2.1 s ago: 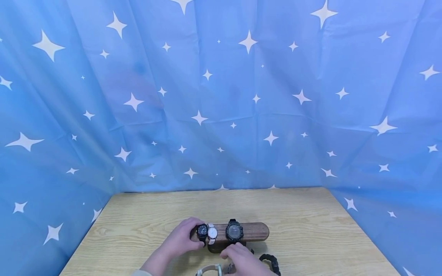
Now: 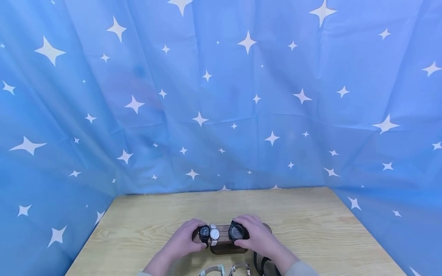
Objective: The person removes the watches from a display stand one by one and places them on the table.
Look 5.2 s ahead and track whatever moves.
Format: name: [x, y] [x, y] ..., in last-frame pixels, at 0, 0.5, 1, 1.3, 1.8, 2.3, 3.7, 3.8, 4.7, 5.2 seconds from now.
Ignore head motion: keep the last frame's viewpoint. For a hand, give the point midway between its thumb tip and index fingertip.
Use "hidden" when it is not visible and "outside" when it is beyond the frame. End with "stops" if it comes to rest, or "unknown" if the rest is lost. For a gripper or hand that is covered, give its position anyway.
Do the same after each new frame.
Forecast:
large black round digital watch: [236, 232] [237, 232] [243, 233] [246, 232] [253, 232] [258, 232] [265, 232] [266, 232] [279, 234] [280, 234]
right hand: [239, 231] [240, 233] [245, 233] [248, 233] [255, 233] [260, 232] [267, 233] [269, 233] [280, 236] [281, 236]

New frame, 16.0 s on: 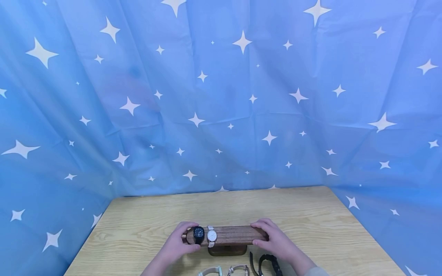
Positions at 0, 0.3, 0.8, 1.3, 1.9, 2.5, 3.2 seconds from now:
small black square-faced watch: [198, 233] [195, 233] [188, 235] [185, 239] [182, 246] [189, 252] [205, 258]
left hand: [204, 237] [202, 237] [193, 238] [191, 243] [189, 249] [195, 255] [211, 260]

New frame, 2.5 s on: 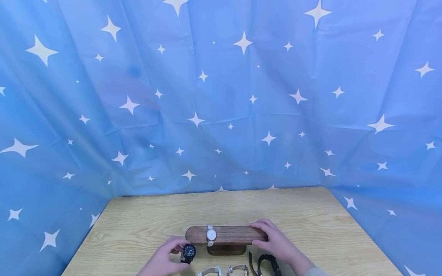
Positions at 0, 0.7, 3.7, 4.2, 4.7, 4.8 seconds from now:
small black square-faced watch: [189, 251] [205, 258] hidden hidden hidden hidden
left hand: [195, 254] [210, 260] unknown

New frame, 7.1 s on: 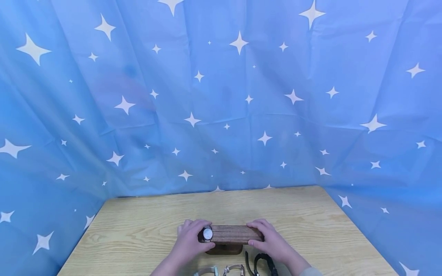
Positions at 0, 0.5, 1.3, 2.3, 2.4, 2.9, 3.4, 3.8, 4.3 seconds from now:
white round-faced watch with pale strap: [208, 234] [206, 234] [205, 234] [196, 234] stops
left hand: [218, 235] [216, 236] [213, 237] [204, 238] [204, 238] [202, 237] [203, 237] [200, 237] [197, 237]

